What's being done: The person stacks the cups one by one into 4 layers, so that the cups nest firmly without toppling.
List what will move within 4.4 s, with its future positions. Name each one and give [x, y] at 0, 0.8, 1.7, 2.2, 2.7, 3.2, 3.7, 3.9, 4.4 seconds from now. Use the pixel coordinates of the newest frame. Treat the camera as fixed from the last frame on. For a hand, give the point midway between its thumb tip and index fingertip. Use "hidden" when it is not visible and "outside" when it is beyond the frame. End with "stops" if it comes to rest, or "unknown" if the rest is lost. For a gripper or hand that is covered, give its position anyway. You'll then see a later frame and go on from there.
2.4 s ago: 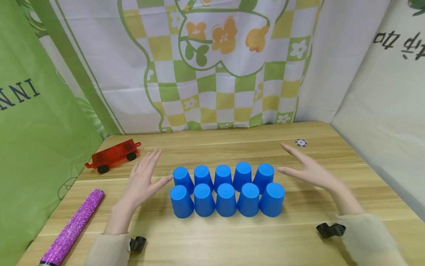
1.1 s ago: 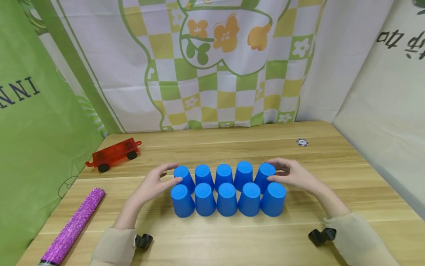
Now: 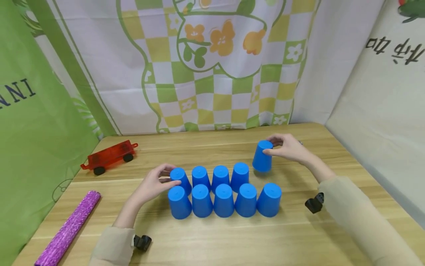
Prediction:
blue plastic cup: [263, 156] [243, 153] [237, 155] stops
blue plastic cup: [180, 180] [172, 180] [171, 167] [183, 155] [199, 152] [207, 153] [213, 153] [216, 154] [218, 155]
left hand: [183, 175] [175, 173] [172, 159] [184, 147] [202, 144] [211, 145] [217, 145] [218, 147] [221, 148]
right hand: [267, 146] [246, 144] [239, 149] [239, 149] [239, 149] [242, 148] [254, 150] [253, 161] [245, 167]

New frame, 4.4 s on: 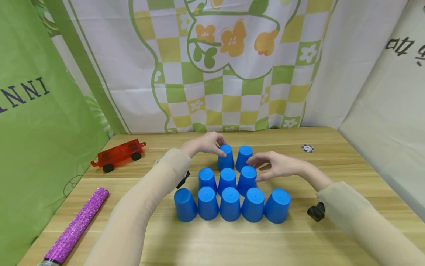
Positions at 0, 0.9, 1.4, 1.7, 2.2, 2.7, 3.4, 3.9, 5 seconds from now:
blue plastic cup: [248, 179] [248, 179] [257, 176] [267, 169] [266, 161] [263, 160] stops
blue plastic cup: [207, 180] [207, 180] [207, 180] [207, 180] [207, 180] [207, 180] [207, 180] [208, 180] [199, 171]
left hand: [229, 150] [224, 146] [211, 148] [204, 156] [203, 168] [209, 172] [213, 174] [213, 176] [204, 164]
right hand: [253, 171] [248, 175] [258, 170] [268, 160] [266, 154] [263, 153] [264, 152] [264, 152] [281, 152]

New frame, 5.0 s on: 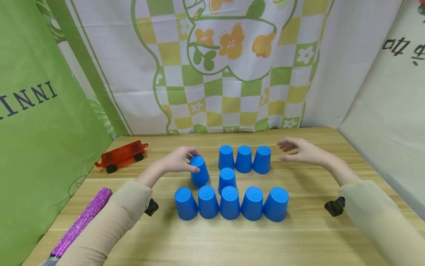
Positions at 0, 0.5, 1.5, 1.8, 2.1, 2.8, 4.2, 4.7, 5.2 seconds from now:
blue plastic cup: [199, 171] [197, 158] [206, 157] stops
blue plastic cup: [276, 204] [276, 204] [275, 203] [275, 204] [275, 203] [275, 203] [285, 158] [272, 137] [258, 134]
left hand: [204, 164] [201, 150] [212, 150] [214, 151] [215, 151] [214, 152] [170, 154] [159, 168] [170, 179]
right hand: [280, 151] [286, 162] [279, 194] [278, 196] [277, 196] [277, 196] [289, 148] [275, 126] [260, 125]

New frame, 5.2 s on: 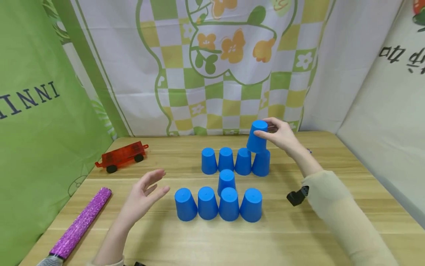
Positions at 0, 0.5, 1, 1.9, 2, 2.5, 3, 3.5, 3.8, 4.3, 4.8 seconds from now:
blue plastic cup: [186, 204] [186, 204] [186, 205] [183, 202] [181, 198] [175, 174] [181, 155] [194, 138] [204, 135] [214, 137] [216, 140]
left hand: [171, 179] [189, 188] [193, 196] [187, 192] [186, 189] [180, 167] [185, 147] [198, 131] [208, 127] [219, 130] [221, 133]
right hand: [260, 127] [257, 132] [257, 133] [260, 133] [262, 132] [274, 143] [271, 168] [263, 184] [257, 192] [255, 195] [254, 196]

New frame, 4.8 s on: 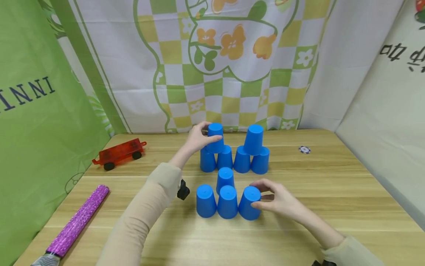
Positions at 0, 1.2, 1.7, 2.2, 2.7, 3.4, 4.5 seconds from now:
blue plastic cup: [250, 202] [263, 190] [279, 166] [288, 135] [269, 111] [239, 117] [233, 138]
left hand: [220, 131] [218, 132] [209, 134] [193, 144] [186, 163] [207, 185] [211, 192]
right hand: [253, 194] [268, 180] [284, 155] [295, 125] [274, 100] [242, 108] [234, 130]

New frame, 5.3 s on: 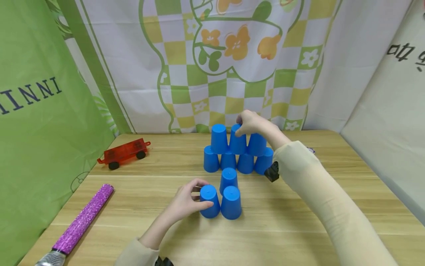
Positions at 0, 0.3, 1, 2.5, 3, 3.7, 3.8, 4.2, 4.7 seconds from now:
blue plastic cup: [210, 201] [209, 201] [200, 189] [200, 128] [213, 115] [228, 114] stops
left hand: [214, 193] [214, 192] [204, 178] [202, 117] [216, 104] [233, 103] [233, 103] [234, 104] [233, 107]
right hand: [240, 128] [237, 125] [253, 114] [244, 188] [236, 196] stops

